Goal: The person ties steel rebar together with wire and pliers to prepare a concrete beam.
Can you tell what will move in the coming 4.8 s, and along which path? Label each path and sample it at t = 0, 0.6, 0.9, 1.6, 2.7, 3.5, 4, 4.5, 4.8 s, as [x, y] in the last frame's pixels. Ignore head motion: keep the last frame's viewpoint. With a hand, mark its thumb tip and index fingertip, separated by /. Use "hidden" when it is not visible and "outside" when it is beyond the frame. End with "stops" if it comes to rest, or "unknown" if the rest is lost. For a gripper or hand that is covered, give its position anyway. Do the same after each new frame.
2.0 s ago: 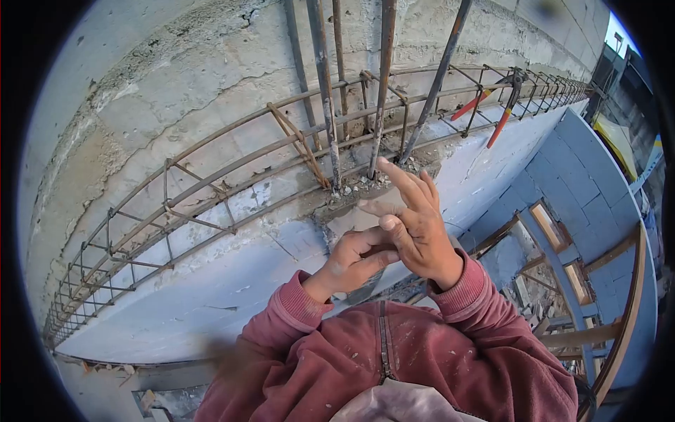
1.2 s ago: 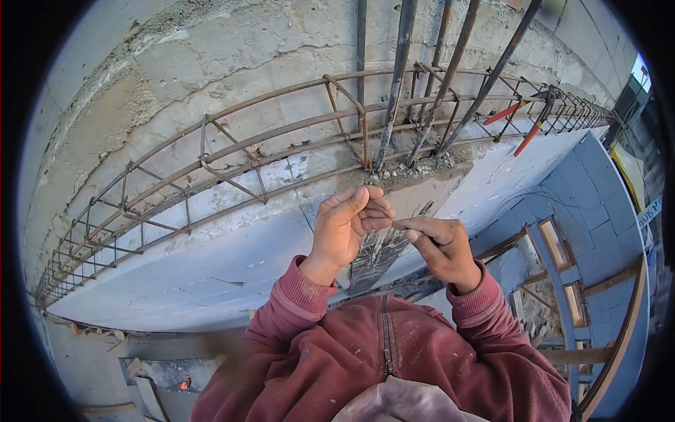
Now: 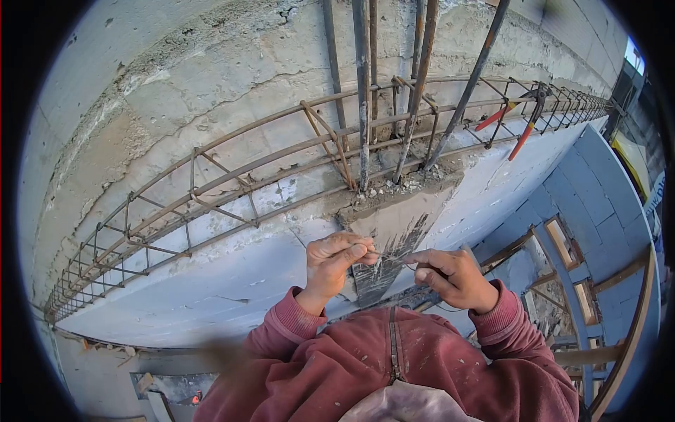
length of thin tie wire: [403, 263] [519, 154] [420, 89] [403, 85] [400, 93] [397, 164] [370, 139] [376, 158] [382, 155]
left hand: [352, 244]/[362, 239] [306, 97]/[309, 70] [325, 77]/[326, 66] [326, 86]/[328, 82] [324, 45]/[333, 45] [328, 107]/[335, 105] [326, 111]/[343, 94] [338, 135]/[353, 129] [353, 140]/[364, 133]
right hand: [422, 273]/[412, 265] [439, 107]/[430, 100] [415, 102]/[390, 80] [443, 119]/[420, 88] [419, 128]/[411, 117] [443, 205]/[433, 185] [395, 152]/[382, 138] [392, 162]/[390, 159] [393, 170]/[394, 164]

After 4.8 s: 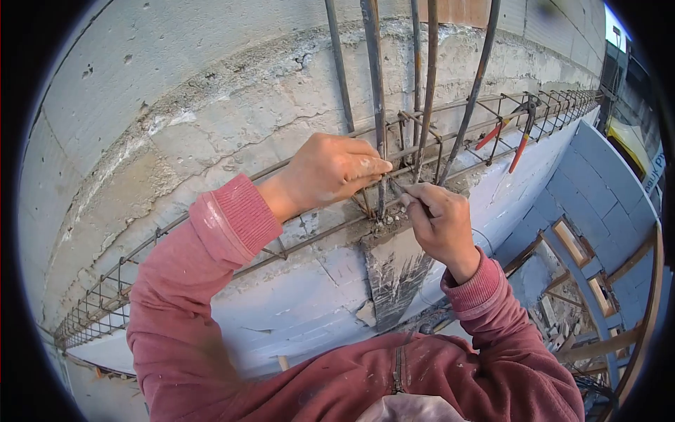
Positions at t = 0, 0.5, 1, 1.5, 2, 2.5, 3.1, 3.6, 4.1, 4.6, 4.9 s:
red-handled tying pliers: [517, 126] [517, 126] [517, 126] [519, 122] [625, 172] [461, 183] [448, 199] [437, 230] [467, 183] [413, 221] [417, 245]
length of thin tie wire: [399, 187] [381, 186] [413, 222] [436, 210] [429, 212] [409, 234] [403, 230] [390, 245] [434, 228] [430, 209] [458, 215]
left hand: [373, 176]/[382, 169] [374, 168]/[370, 160] [374, 170]/[364, 163] [371, 172]/[359, 165] [378, 171]/[367, 165] [369, 167]/[369, 161] [367, 165]/[366, 160] [387, 297]/[359, 285] [425, 263]/[420, 266] [435, 251]/[445, 230] [432, 221]/[435, 228]
right hand: [409, 198]/[409, 193] [393, 200]/[387, 194] [443, 189]/[433, 191] [524, 121]/[522, 132] [625, 163]/[615, 160] [494, 223]/[474, 191] [481, 222]/[475, 206] [452, 286]/[460, 265] [524, 199]/[515, 168] [414, 274]/[413, 266] [428, 315]/[425, 298]

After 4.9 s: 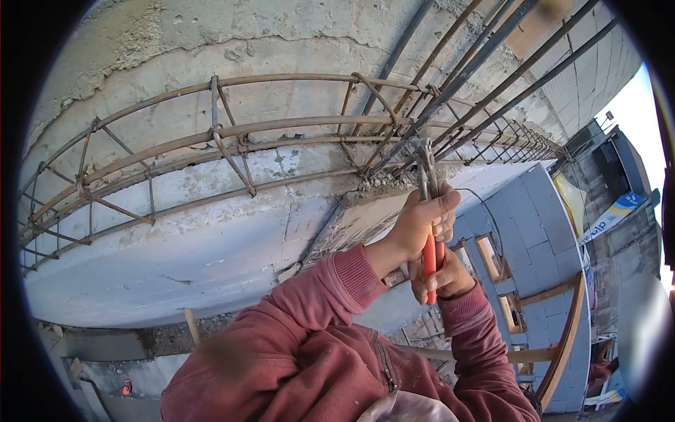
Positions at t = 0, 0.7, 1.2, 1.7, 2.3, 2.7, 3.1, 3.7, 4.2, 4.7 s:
red-handled tying pliers: [431, 216] [429, 208] [434, 205] [426, 203] [428, 207] [429, 211] [435, 218] [426, 237] [484, 248] [509, 273]
length of thin tie wire: [480, 200] [460, 171] [455, 231] [442, 265] [419, 313] [423, 326] [418, 330] [412, 335] [436, 265] [446, 241]
left hand: [455, 198]/[449, 205] [459, 194]/[458, 188] [458, 211]/[468, 177] [445, 216]/[456, 181] [458, 221]/[459, 199] [444, 213]/[458, 179] [445, 205]/[438, 179] [438, 214]/[454, 204] [427, 294]/[430, 279] [407, 269]/[421, 272]
right hand: [422, 291]/[414, 273] [452, 298]/[429, 282] [462, 287]/[443, 277] [416, 299]/[420, 286] [427, 299]/[407, 280] [417, 303]/[405, 278] [424, 293]/[409, 272] [437, 299]/[404, 282] [439, 267]/[452, 251] [484, 265]/[479, 256]

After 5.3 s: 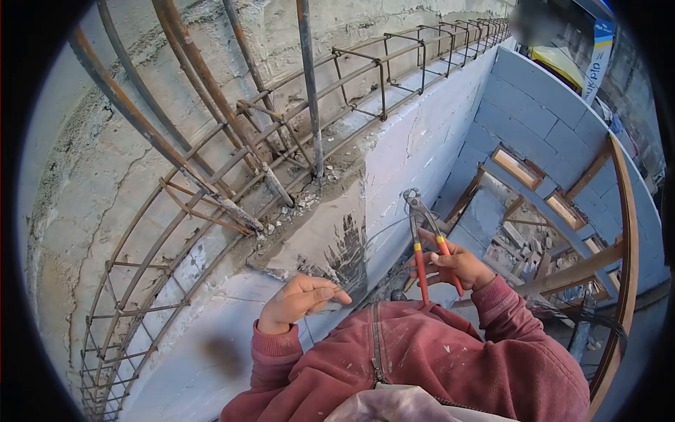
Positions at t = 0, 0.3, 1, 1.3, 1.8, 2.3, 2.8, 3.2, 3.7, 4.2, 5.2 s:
red-handled tying pliers: [427, 241] [427, 201] [499, 90] [509, 15] outside [416, 53] [413, 59] stops
length of thin tie wire: [378, 234] [394, 207] [375, 242] [376, 218] [381, 229] [365, 184] [364, 201] [332, 204] [346, 197] [342, 208] [330, 226]
left hand: [336, 297]/[350, 303] [382, 267]/[392, 272] [332, 293]/[336, 298] [351, 286]/[357, 292] [358, 293]/[365, 300] [345, 263]/[354, 267] [337, 261]/[346, 268] [295, 275]/[308, 282] [296, 294]/[308, 298] [335, 262]/[325, 231] [307, 220]/[300, 204]
right hand: [432, 257]/[421, 235] [437, 223]/[426, 220] [505, 117]/[495, 97] [505, 27]/[494, 5] outside [427, 67]/[425, 68] [400, 220]/[397, 197] [415, 264]/[423, 244] [403, 195]/[389, 180] [356, 212]/[350, 196] [330, 220]/[320, 236]

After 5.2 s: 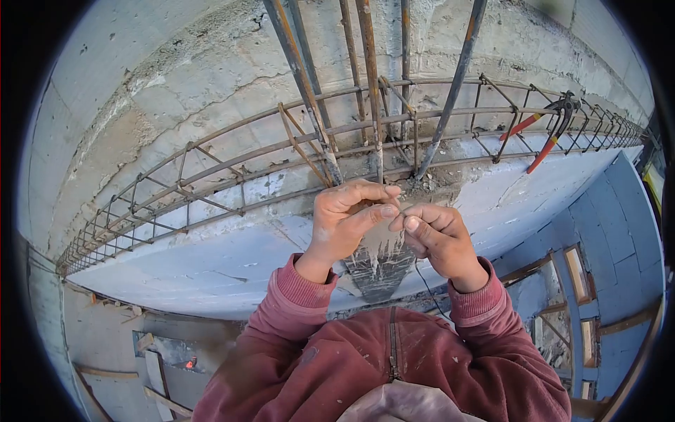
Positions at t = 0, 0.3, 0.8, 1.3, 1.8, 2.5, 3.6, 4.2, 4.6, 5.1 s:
red-handled tying pliers: [545, 127] [545, 127] [545, 127] [545, 127] [545, 127] [545, 127] [579, 100] [547, 250] [440, 183] [402, 189]
length of thin tie wire: [406, 227] [400, 244] [395, 216] [383, 171] [386, 153] [397, 125] [429, 214] [416, 210] [426, 219] [420, 215]
left hand: [391, 210]/[393, 194] [373, 232]/[378, 214] [377, 172]/[345, 122] [369, 130]/[370, 115] [375, 143]/[370, 127] [374, 166]/[382, 129] [381, 181]/[375, 133] [397, 194]/[387, 162] [423, 196]/[419, 184] [423, 202]/[418, 188]
right hand: [409, 222]/[393, 229] [405, 235]/[389, 241] [394, 145]/[383, 137] [387, 156]/[384, 139] [400, 152]/[401, 153] [409, 114]/[420, 117] [589, 101]/[588, 104] [572, 236]/[569, 232] [521, 211]/[500, 180] [496, 229]/[468, 184]

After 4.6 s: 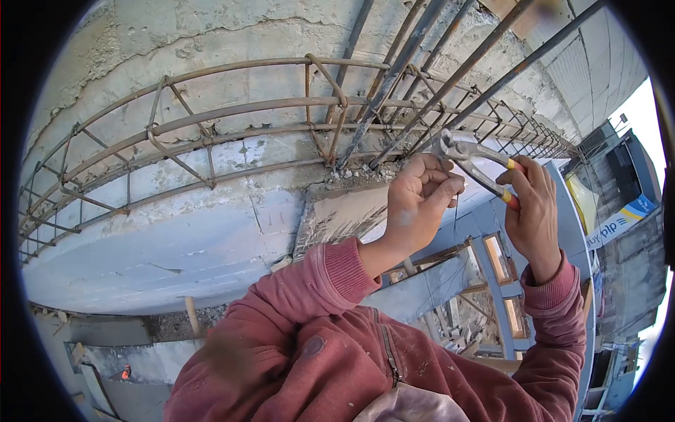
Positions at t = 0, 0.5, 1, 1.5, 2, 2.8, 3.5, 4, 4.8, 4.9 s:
red-handled tying pliers: [499, 174] [483, 173] [484, 172] [474, 183] [469, 185] [410, 180] [430, 205] [426, 204] [424, 217] [414, 203]
length of thin tie wire: [457, 200] [447, 196] [443, 196] [476, 169] [473, 177] [458, 210] [444, 236] [434, 262] hidden hidden
left hand: [458, 180]/[450, 170] [454, 185]/[444, 172] [454, 185]/[443, 171] [466, 126]/[472, 131] [482, 129]/[453, 162] [434, 191]/[425, 173] [456, 166]/[455, 166] [458, 184]/[446, 177] [450, 201]/[442, 204] [448, 192]/[438, 196]
right hand: [520, 200]/[510, 176] [507, 211]/[486, 175] [495, 201]/[503, 193] [473, 246]/[485, 212] [457, 245]/[475, 214] [374, 227]/[383, 211] [459, 294]/[434, 287] [411, 285]/[416, 269] [408, 290]/[412, 286] [400, 272]/[402, 265]

